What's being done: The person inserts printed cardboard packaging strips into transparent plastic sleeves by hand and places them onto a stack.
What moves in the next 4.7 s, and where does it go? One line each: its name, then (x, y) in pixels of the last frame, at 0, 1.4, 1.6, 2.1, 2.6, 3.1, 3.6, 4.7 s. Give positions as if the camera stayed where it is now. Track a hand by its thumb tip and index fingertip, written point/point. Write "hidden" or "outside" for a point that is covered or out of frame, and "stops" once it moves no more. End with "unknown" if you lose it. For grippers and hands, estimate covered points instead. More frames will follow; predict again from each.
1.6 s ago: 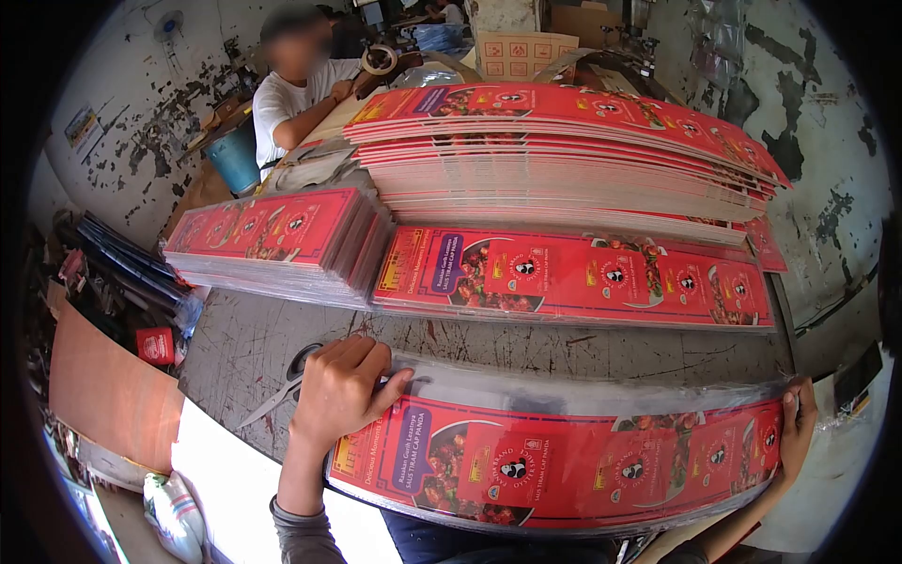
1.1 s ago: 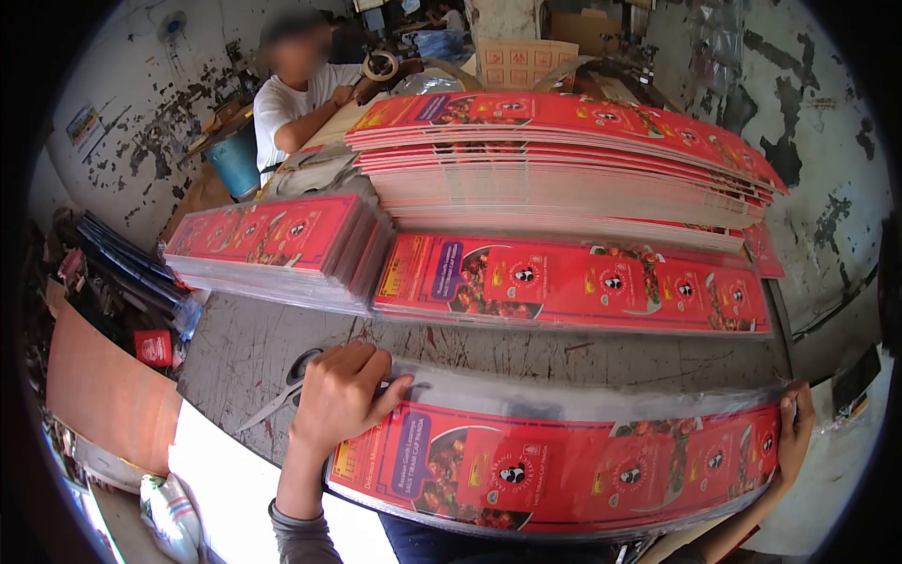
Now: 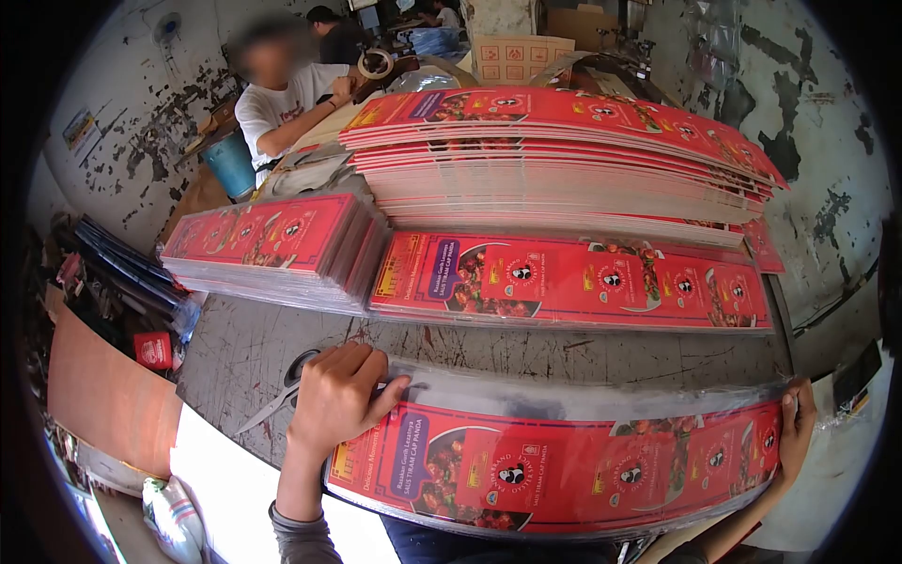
left hand: (403, 381)/(370, 382) (401, 379)/(369, 381) (395, 381)/(363, 378) (383, 385)/(346, 380) (381, 394)/(351, 383) (387, 385)/(362, 375) (387, 386)/(358, 377) (260, 436)/(300, 340)

